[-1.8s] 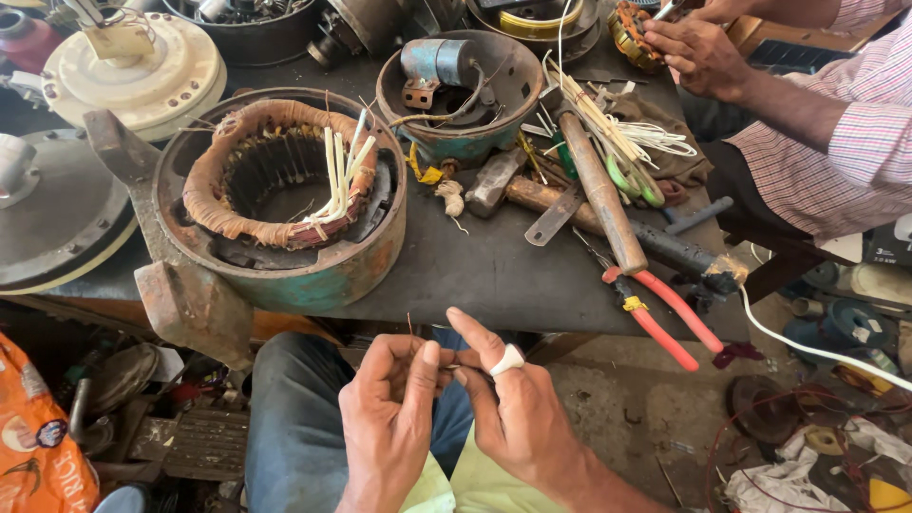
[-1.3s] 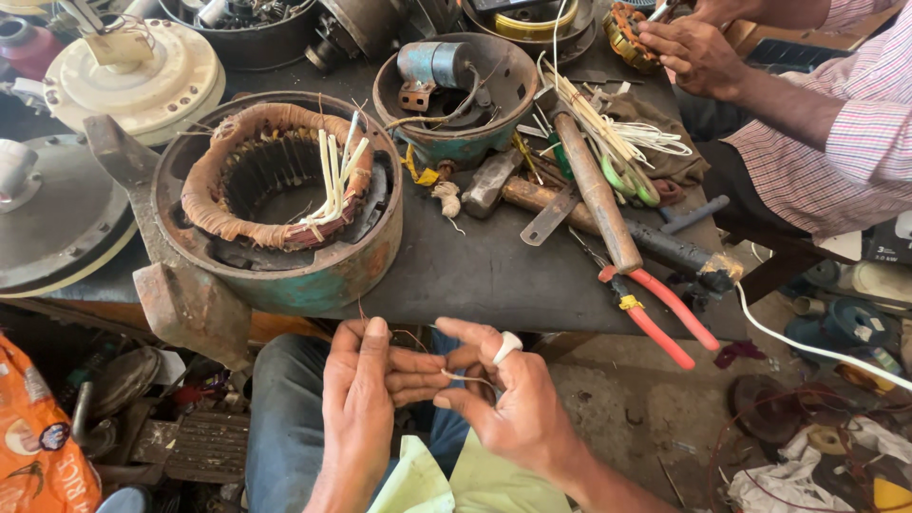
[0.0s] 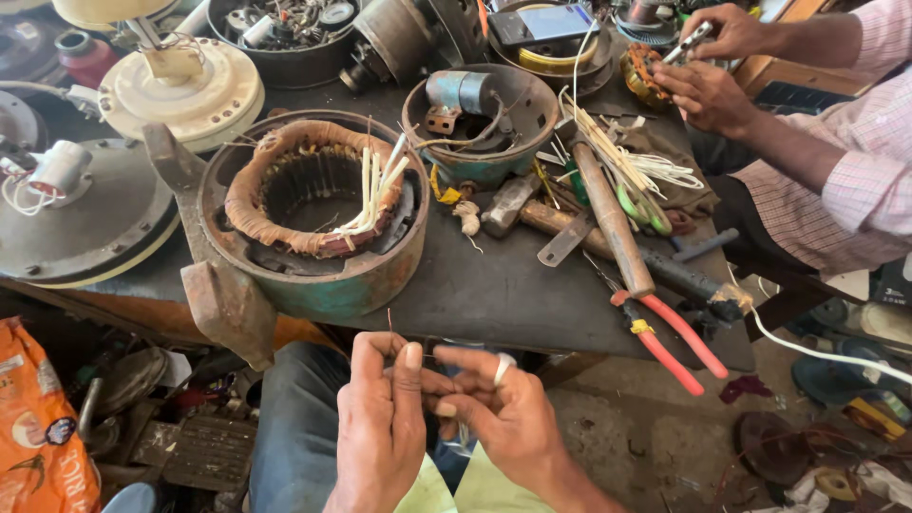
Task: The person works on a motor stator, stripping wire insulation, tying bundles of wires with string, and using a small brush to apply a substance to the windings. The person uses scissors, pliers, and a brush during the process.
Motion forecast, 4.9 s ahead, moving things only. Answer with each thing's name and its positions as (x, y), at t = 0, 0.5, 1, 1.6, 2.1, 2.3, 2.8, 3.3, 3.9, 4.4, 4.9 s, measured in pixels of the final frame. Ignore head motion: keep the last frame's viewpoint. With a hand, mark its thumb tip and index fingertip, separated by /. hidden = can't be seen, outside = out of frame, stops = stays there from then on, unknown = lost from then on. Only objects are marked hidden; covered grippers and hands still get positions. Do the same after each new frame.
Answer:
white tying string: (456, 445) (461, 427) hidden hidden (481, 389) (506, 347) (466, 332) (437, 359) (435, 355) (432, 352) (453, 323)
thin copper wire needle: (390, 325) (420, 370) (414, 359) (408, 348) (399, 290) (402, 255) (385, 244) (373, 255) (371, 258) (375, 253) (381, 243)
left hand: (415, 352)/(411, 359) (379, 343)/(391, 362) (400, 360)/(410, 362) (380, 340)/(390, 328) (329, 285)/(336, 267) (285, 184)/(291, 164) (332, 212)/(359, 215) (332, 223)/(359, 220) (335, 225)/(359, 219) (337, 227)/(361, 218) (330, 221)/(361, 217)
right hand: (441, 400)/(438, 347) (465, 397)/(456, 377) (440, 394)/(430, 342) (424, 363)/(418, 359) (441, 295)/(439, 292) (438, 256)/(437, 251) (408, 240)/(408, 230) (394, 262)/(399, 251) (389, 269)/(393, 256) (406, 248)/(410, 245) (408, 240)/(410, 232)

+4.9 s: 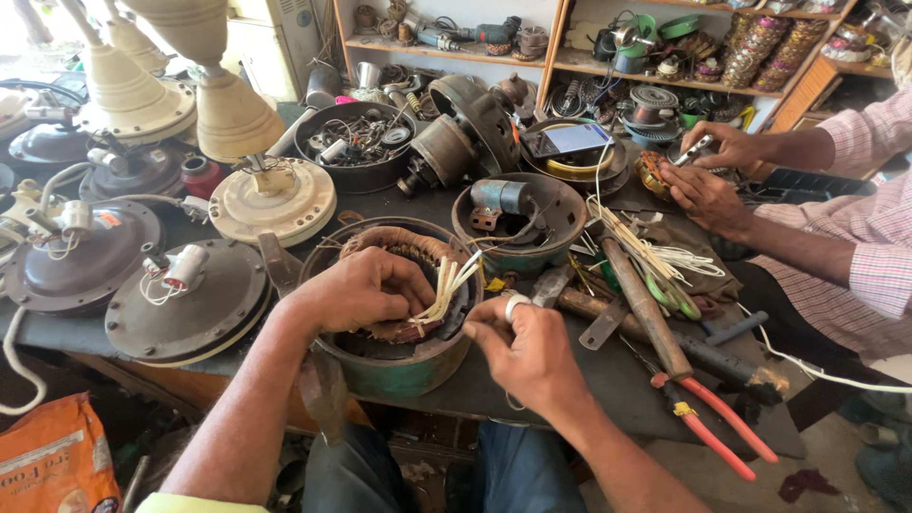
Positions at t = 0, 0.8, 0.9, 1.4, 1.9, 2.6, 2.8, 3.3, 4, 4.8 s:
white tying string: (513, 402) (484, 418) (480, 416) (459, 344) (436, 333) (425, 328) (439, 350) (442, 352) (468, 350) (464, 339)
thin copper wire needle: (447, 329) (432, 336) (425, 326) (402, 283) (422, 325) (452, 391) (462, 412) hidden hidden hidden
left hand: (402, 311)/(426, 307) (403, 314)/(417, 306) (399, 291)/(413, 285) (373, 233)/(393, 234) (369, 249)/(384, 242) (445, 406)/(451, 406) (500, 475)/(481, 466) (449, 419)/(442, 408) (518, 417)/(521, 396) (428, 336)/(411, 290)
right hand: (471, 327)/(471, 319) (447, 337)/(447, 325) (451, 341)/(449, 325) (460, 350)/(458, 326) (446, 334)/(450, 325) (423, 327)/(425, 310) (425, 331)/(425, 318) (433, 350)/(430, 335) (451, 336)/(439, 322) (447, 320)/(440, 306)

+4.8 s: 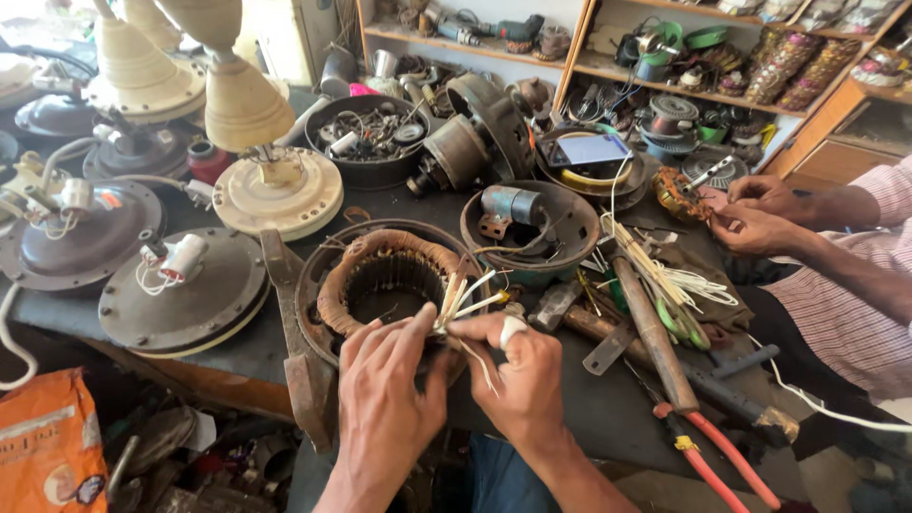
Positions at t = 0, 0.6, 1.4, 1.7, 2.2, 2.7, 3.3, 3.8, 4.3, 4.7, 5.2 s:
white tying string: (477, 362) (451, 365) (446, 357) (460, 368) (484, 355) (453, 333) (452, 330) (440, 349) (441, 340) (453, 355) (449, 352)
bundle of white sleeved stator leads: (459, 299) (461, 294) (443, 287) (455, 303) stops
left hand: (439, 356)/(425, 307) (429, 362)/(438, 333) (427, 355)/(434, 334) (436, 345)/(439, 334) (438, 342)/(434, 333) (433, 326)/(430, 325) (438, 347)/(436, 333) (431, 342)/(432, 329) (414, 296)/(431, 277) (440, 361)/(458, 318) (431, 356)/(434, 346)
right hand: (461, 340)/(455, 326) (438, 316)/(453, 283) (433, 310)/(428, 270) (472, 365)/(492, 323) (477, 346)/(474, 335) (480, 326)/(473, 322) (459, 332)/(463, 331) (440, 354)/(437, 337) (480, 335)/(477, 323) (464, 335)/(489, 305) (451, 354)/(486, 274)

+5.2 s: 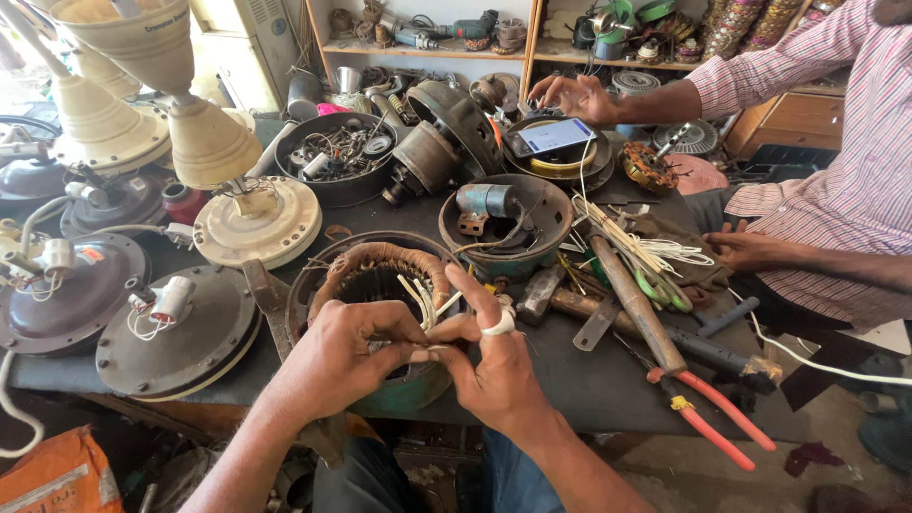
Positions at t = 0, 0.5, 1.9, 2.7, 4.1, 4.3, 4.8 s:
white tying string: (430, 348) (422, 343) (422, 338) (431, 343) (435, 362) (438, 363) (441, 374)
left hand: (414, 355)/(415, 344) (408, 340)/(414, 326) (396, 303)/(388, 295) (404, 343)/(410, 327) (418, 349)/(403, 337) (417, 351)/(403, 339) (403, 335)/(405, 324)
right hand: (434, 350)/(456, 268) (430, 356)/(470, 307) (446, 358)/(456, 360) (459, 350)/(460, 316) (434, 313)/(439, 278) (436, 301)/(431, 284) (417, 315)/(415, 300)

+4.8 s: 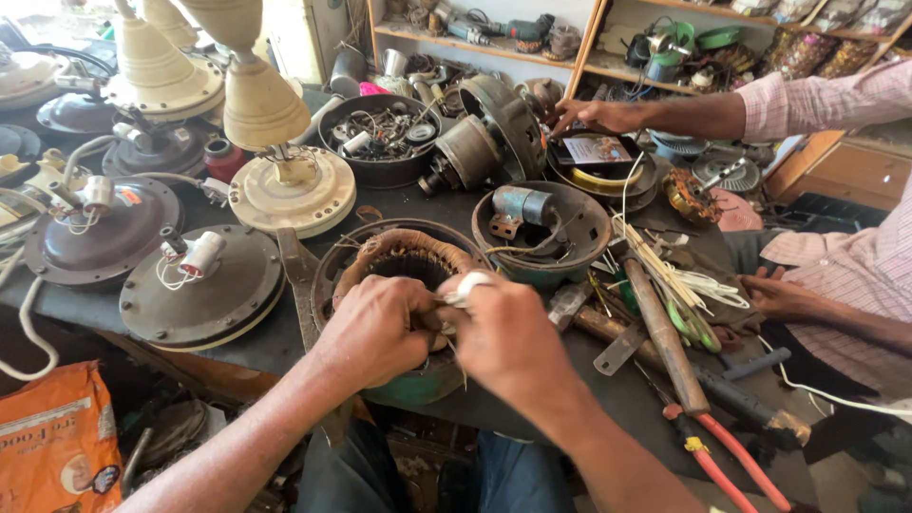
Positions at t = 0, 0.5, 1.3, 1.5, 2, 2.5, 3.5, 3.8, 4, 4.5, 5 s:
white tying string: (462, 373) (454, 357) (443, 338) (442, 332) (437, 333) (444, 333) (435, 330) (436, 334) (435, 330) (441, 337) (444, 333)
bundle of white sleeved stator leads: (453, 302) (466, 293) (466, 293) (466, 293) (472, 310) (473, 307) (471, 304) (477, 303) (473, 299) (477, 304) (472, 298)
left hand: (429, 328)/(432, 317) (434, 337)/(424, 326) (429, 315)/(430, 309) (430, 314)/(437, 309) (423, 313)/(431, 310) (426, 316)/(421, 310) (414, 316)/(432, 309) (431, 321)/(434, 313) (427, 313)/(432, 305) (432, 317)/(434, 313) (427, 321)/(433, 321)
right hand: (446, 310)/(447, 295) (471, 345)/(453, 338) (460, 364)/(451, 352) (463, 361)/(458, 352) (474, 361)/(465, 356) (475, 366)/(465, 357) (470, 358)/(458, 360) (475, 375)/(459, 366) (472, 372)/(460, 362) (474, 369)/(462, 359) (461, 370)/(457, 361)

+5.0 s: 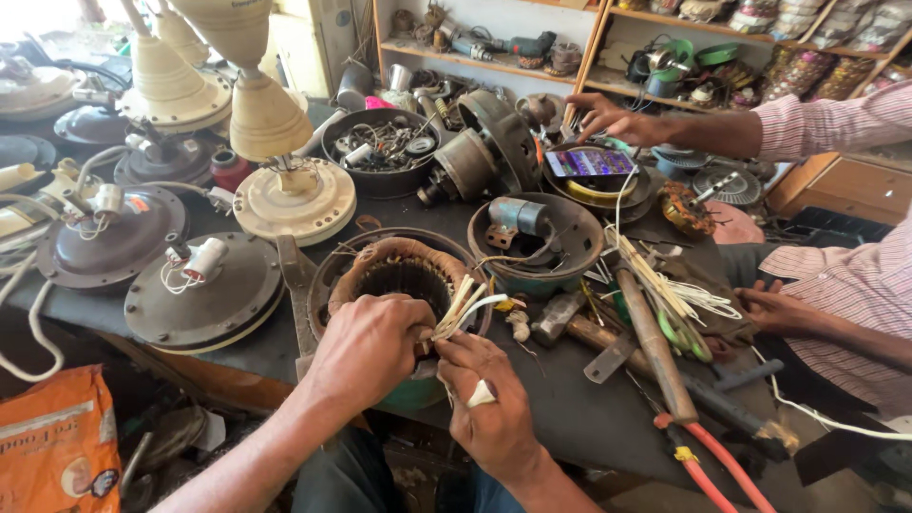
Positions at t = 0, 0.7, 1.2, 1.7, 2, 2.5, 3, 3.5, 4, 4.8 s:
left hand: (416, 327)/(422, 328) (415, 323)/(420, 321) (414, 327)/(419, 320) (427, 351)/(439, 317) (419, 336)/(430, 326) (406, 320)/(415, 313) (412, 315)/(421, 304) (414, 330)/(424, 317) (417, 343)/(433, 333) (417, 339)/(447, 319)
right hand: (447, 375)/(444, 366) (437, 377)/(429, 364) (452, 372)/(438, 361) (459, 367)/(452, 357) (449, 369)/(447, 364) (449, 358)/(445, 355) (440, 357)/(438, 356) (447, 345)/(445, 340) (449, 334)/(466, 324) (447, 341)/(482, 298)

